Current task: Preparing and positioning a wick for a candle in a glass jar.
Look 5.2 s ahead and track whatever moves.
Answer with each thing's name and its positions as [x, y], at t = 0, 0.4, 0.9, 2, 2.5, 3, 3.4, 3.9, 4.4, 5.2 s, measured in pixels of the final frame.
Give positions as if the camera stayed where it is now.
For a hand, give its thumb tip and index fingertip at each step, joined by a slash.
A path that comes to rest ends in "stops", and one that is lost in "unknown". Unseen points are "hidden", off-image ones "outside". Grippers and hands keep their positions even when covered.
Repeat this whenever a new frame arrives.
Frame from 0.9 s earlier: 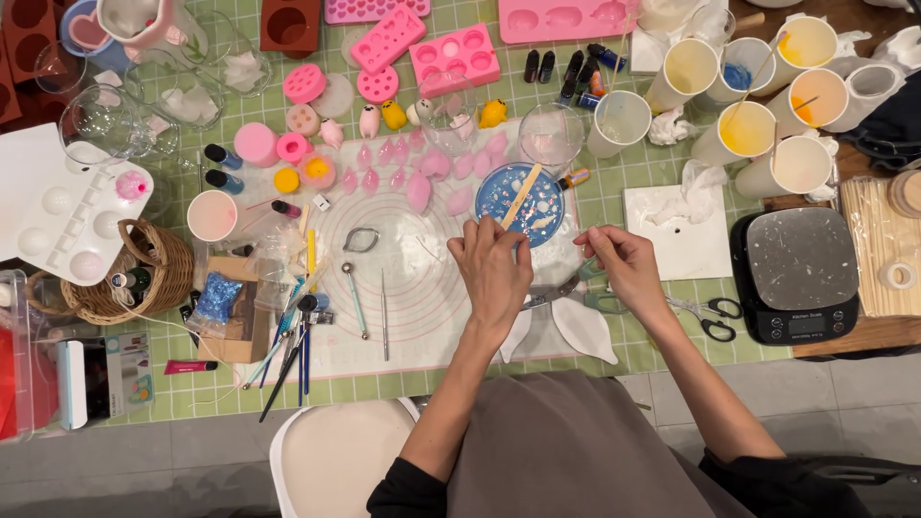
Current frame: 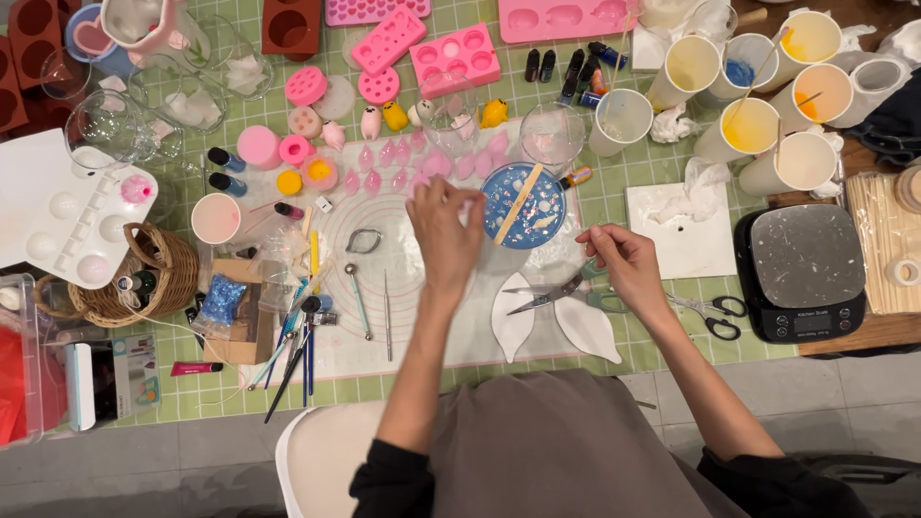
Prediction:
left hand: [481, 202]/[481, 197] [487, 195]/[487, 187] [486, 195]/[486, 188] [475, 187]/[479, 179] [482, 192]/[479, 187] [481, 187]/[477, 181] [482, 193]/[476, 182] [481, 195]/[476, 181] [484, 192]/[475, 178] [337, 311]/[340, 311]
right hand: [595, 231]/[580, 243] [597, 231]/[582, 242] [597, 233]/[582, 242] [596, 235]/[582, 245] [596, 236]/[582, 247] [598, 236]/[582, 246] [597, 236]/[583, 246] [597, 238]/[582, 247] [598, 238]/[581, 247] [557, 299]/[550, 289]

